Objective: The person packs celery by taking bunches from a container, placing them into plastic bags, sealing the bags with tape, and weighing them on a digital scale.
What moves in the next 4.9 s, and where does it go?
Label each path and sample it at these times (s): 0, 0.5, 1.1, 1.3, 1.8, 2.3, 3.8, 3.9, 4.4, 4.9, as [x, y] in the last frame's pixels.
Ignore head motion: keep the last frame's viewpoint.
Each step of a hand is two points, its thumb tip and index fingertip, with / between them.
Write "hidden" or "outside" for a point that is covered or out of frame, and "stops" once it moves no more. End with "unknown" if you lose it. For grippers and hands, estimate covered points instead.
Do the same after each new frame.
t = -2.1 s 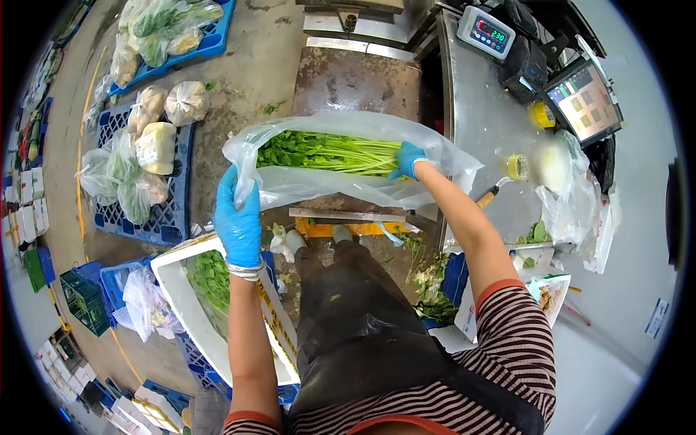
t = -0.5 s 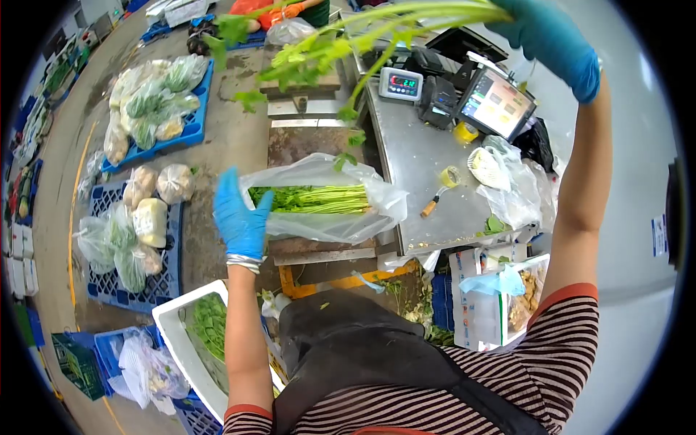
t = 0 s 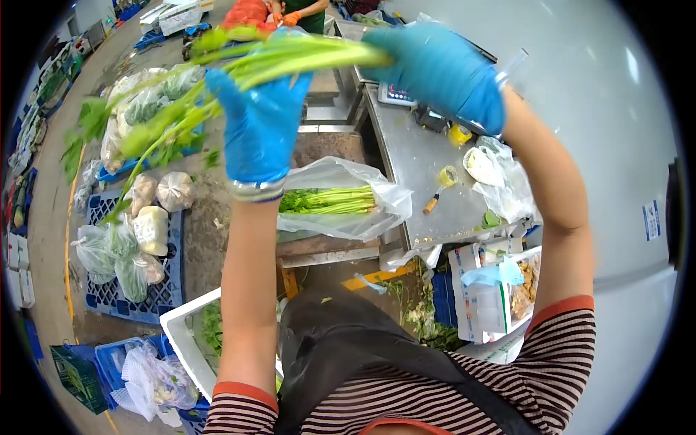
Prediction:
bunch of celery with roots: [239, 74] [250, 196] [330, 156] [354, 137] [427, 128] [442, 202] [317, 236] [315, 231] [333, 229] [402, 325]
forked celery stalk: hidden hidden hidden hidden [372, 94] [327, 289] hidden hidden hidden hidden
single thin celery stalk: hidden hidden hidden hidden hidden hidden [354, 199] [351, 195] [335, 150] [285, 308]
left hand: [211, 80]/[263, 34] [234, 209]/[240, 198] [290, 246]/[288, 235] [307, 240]/[305, 228] [331, 225]/[333, 210] [300, 281]/[274, 256] [290, 297]/[280, 288] [291, 294]/[280, 285] [292, 296]/[282, 284] [289, 344]/[273, 317]
right hand: [368, 77]/[360, 43] [348, 201]/[345, 196] [354, 189]/[355, 184] [351, 177]/[353, 180] [436, 111]/[421, 101] [393, 270]/[364, 252] [365, 197]/[363, 196] [363, 193]/[361, 191] [391, 144]/[379, 140] [375, 291]/[346, 286]

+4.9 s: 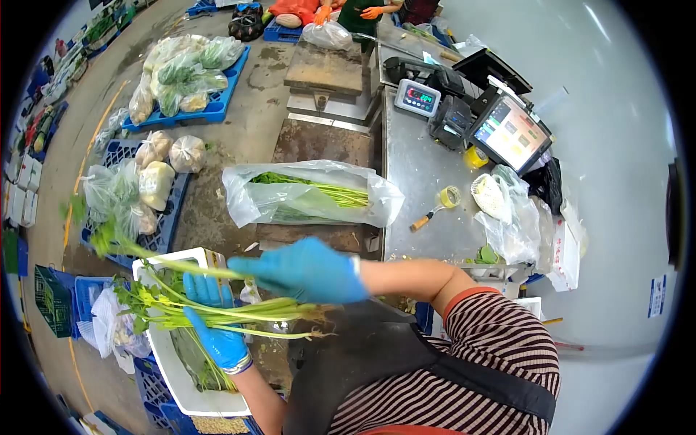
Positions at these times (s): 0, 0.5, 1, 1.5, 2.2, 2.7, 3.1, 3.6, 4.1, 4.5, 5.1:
clear plastic bag of celery: [312, 194] [312, 194] [312, 194] [312, 194] [312, 194] [312, 194] [312, 194] [307, 202] [303, 182] [297, 185] [294, 202]
bunch of celery with roots: [217, 313] [157, 412] [200, 356] [206, 271] stops
left hand: [189, 307]/[188, 278] [175, 380]/[167, 366] [207, 354]/[195, 352] [259, 297]/[258, 299] [283, 273]/[278, 273] [277, 272]/[275, 272] [301, 229]/[284, 229] [208, 227]/[192, 221] [290, 173]/[297, 149] [330, 178]/[328, 159] [293, 182]/[294, 179]
right hand: [273, 283]/[235, 264] [257, 354]/[234, 338] [301, 328]/[284, 311] [473, 203]/[467, 197] [506, 136]/[507, 138] [509, 132]/[509, 138] [462, 159]/[459, 146] [394, 191]/[404, 173] [322, 167]/[312, 163] [327, 173]/[336, 168] [342, 182]/[340, 184]

